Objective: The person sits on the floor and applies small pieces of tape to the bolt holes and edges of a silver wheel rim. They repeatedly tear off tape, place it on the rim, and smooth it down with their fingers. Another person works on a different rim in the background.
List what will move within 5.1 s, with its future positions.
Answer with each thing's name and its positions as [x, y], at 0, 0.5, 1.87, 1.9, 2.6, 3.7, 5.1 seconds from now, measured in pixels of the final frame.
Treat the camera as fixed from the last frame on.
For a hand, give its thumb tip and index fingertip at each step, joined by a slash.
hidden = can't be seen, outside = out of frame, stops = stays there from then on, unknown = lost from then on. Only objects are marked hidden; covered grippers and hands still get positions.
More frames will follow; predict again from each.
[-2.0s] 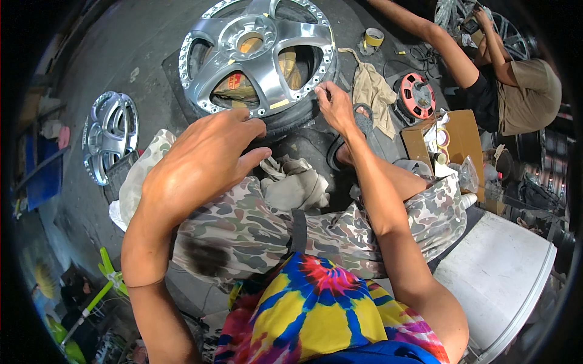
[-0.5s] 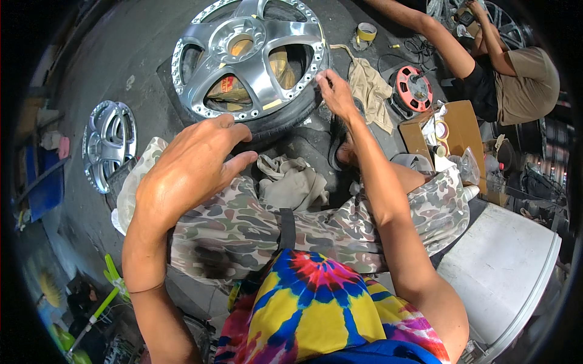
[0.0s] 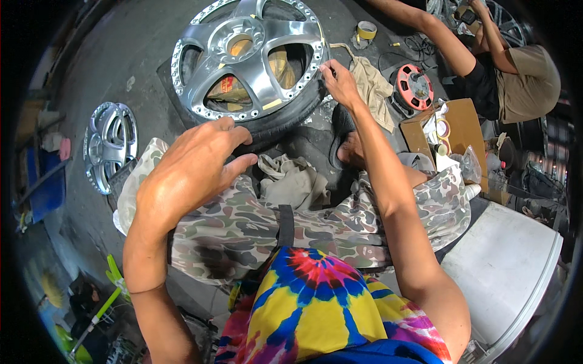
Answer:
left hand: [246, 159]/[239, 142] [244, 162]/[235, 145] [249, 159]/[247, 128] [249, 159]/[247, 129] [249, 157]/[244, 128] [267, 122]/[263, 119] [185, 91]/[188, 87]
right hand: [322, 69]/[324, 71] [328, 43]/[330, 44] [307, 90]/[309, 91] [307, 90]/[309, 91] [301, 86]/[309, 88] [281, 110]/[281, 112] [297, 93]/[299, 98]

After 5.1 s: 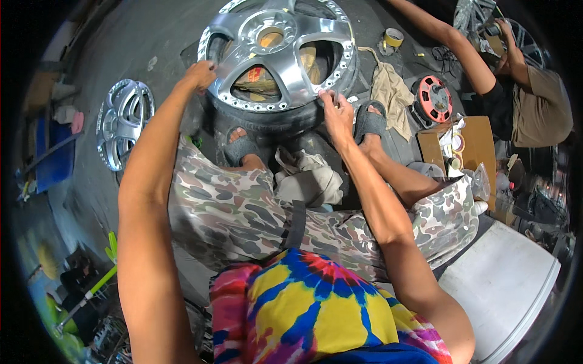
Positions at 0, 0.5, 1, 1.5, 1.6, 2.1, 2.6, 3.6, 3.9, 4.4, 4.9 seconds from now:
narrow strip of yellow masking tape: hidden hidden hidden hidden hidden hidden hidden hidden [244, 113] [208, 88] [231, 133]
small metal blade: hidden hidden hidden hidden hidden hidden hidden [282, 118] [246, 85] [181, 31] hidden
left hand: [210, 74]/[213, 71] [230, 95]/[230, 96] [230, 96]/[230, 95] [232, 95]/[231, 96] [233, 95]/[231, 96] [226, 95]/[227, 94] [227, 78]/[231, 75] [283, 160]/[288, 150] [231, 119]/[231, 118] [188, 53]/[187, 58] [239, 111]/[233, 106]
right hand: [322, 91]/[323, 96] [345, 83]/[335, 86] [343, 78]/[338, 83] [346, 78]/[339, 84] [345, 78]/[339, 83] [343, 82]/[339, 85] [337, 83]/[336, 92] [337, 111]/[342, 116] [330, 110]/[336, 115] [332, 101]/[337, 106] [335, 93]/[337, 102]

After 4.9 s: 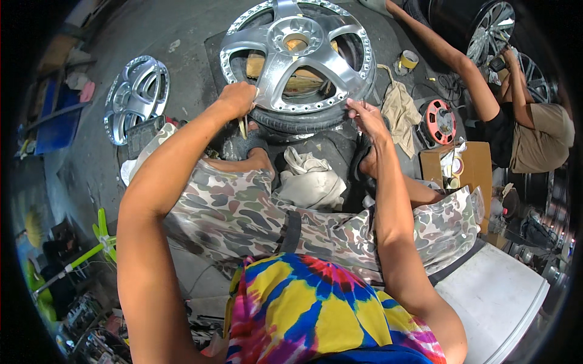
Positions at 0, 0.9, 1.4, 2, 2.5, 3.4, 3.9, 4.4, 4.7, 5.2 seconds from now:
narrow strip of yellow masking tape: [243, 126] [150, 79] [210, 155] hidden hidden hidden hidden hidden hidden hidden
left hand: [254, 106]/[249, 99] [135, 85]/[142, 78] [202, 158]/[200, 155] [199, 174]/[198, 175] [188, 189]/[188, 191] [244, 92]/[236, 81] [241, 52]/[244, 26] [251, 68]/[236, 45] [261, 81]/[237, 63] [295, 135]/[297, 107]
right hand: [349, 102]/[349, 111] [343, 100]/[345, 107] [347, 103]/[348, 108] [366, 106]/[357, 108] [366, 95]/[359, 100] [365, 97]/[364, 98] [338, 101]/[338, 112] [353, 92]/[352, 104] [366, 82]/[363, 89] [360, 100]/[353, 102]

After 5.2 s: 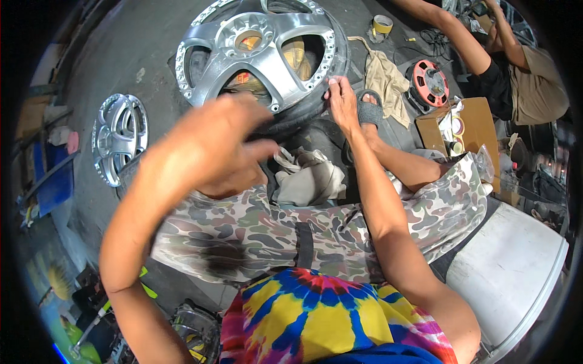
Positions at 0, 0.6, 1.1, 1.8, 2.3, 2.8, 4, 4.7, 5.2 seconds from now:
wide piece of yellow masking tape: hidden hidden hidden hidden hidden hidden hidden [193, 28] [256, 99]
small metal blade: hidden hidden hidden hidden hidden hidden [308, 82] [313, 77] [292, 75]
left hand: [263, 145]/[258, 114] [273, 182]/[265, 153] [271, 180]/[263, 153] [273, 185]/[266, 150] [274, 158]/[264, 134] [280, 108]/[271, 94] [271, 90]/[263, 86] [164, 30]/[176, 27] [246, 83]/[250, 59]
right hand: [330, 80]/[325, 84] [326, 72]/[327, 71] [324, 73]/[326, 73] [318, 74]/[329, 79] [313, 75]/[327, 81] [295, 85]/[303, 83] [303, 90]/[307, 77] [303, 81]/[299, 69] [267, 96]/[254, 78]

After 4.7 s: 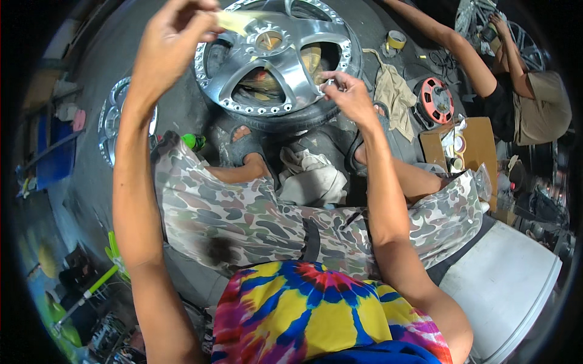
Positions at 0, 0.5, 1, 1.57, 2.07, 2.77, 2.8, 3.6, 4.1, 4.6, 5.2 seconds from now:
wide piece of yellow masking tape: [234, 22] [282, 96] [232, 59] [246, 103] [106, 139] hidden hidden hidden hidden hidden hidden
small metal blade: [332, 85] [316, 79] [324, 71] [283, 87] hidden hidden hidden hidden hidden hidden hidden
left hand: [207, 18]/[218, 17] [276, 80]/[282, 59] [214, 58]/[224, 56] [241, 88]/[241, 81] [84, 86]/[94, 91] [212, 202]/[209, 197] [212, 207]/[207, 201] outside/[263, 350] [310, 274]/[314, 262] [291, 232]/[298, 215] [283, 230]/[292, 207]
right hand: [322, 87]/[319, 76] [292, 95]/[280, 77] [301, 84]/[289, 78] [265, 101]/[252, 102] [299, 75]/[296, 75] [319, 71]/[319, 70] [318, 67]/[317, 67] [305, 42]/[305, 35] [307, 44]/[307, 36] [297, 45]/[297, 37] [296, 46]/[299, 39]

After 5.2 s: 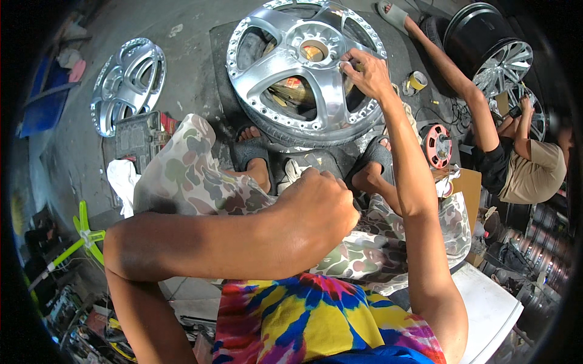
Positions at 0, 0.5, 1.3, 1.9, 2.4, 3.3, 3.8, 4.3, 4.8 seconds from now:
small metal blade: hidden hidden hidden hidden hidden [375, 80] [366, 118] hidden hidden
left hand: [309, 232]/[322, 210] [312, 229]/[320, 210] [311, 217]/[322, 201] [317, 212]/[321, 201] [314, 205]/[322, 192] [333, 81]/[322, 80] [268, 53]/[252, 59] [263, 62]/[253, 69] [284, 78]/[273, 89]
right hand: [343, 65]/[346, 60] [343, 65]/[348, 60] [347, 62]/[356, 56] [338, 68]/[344, 57] [352, 67]/[357, 65] [361, 81]/[351, 78] [353, 118]/[356, 125] [356, 108]/[350, 115] [367, 111]/[353, 113]

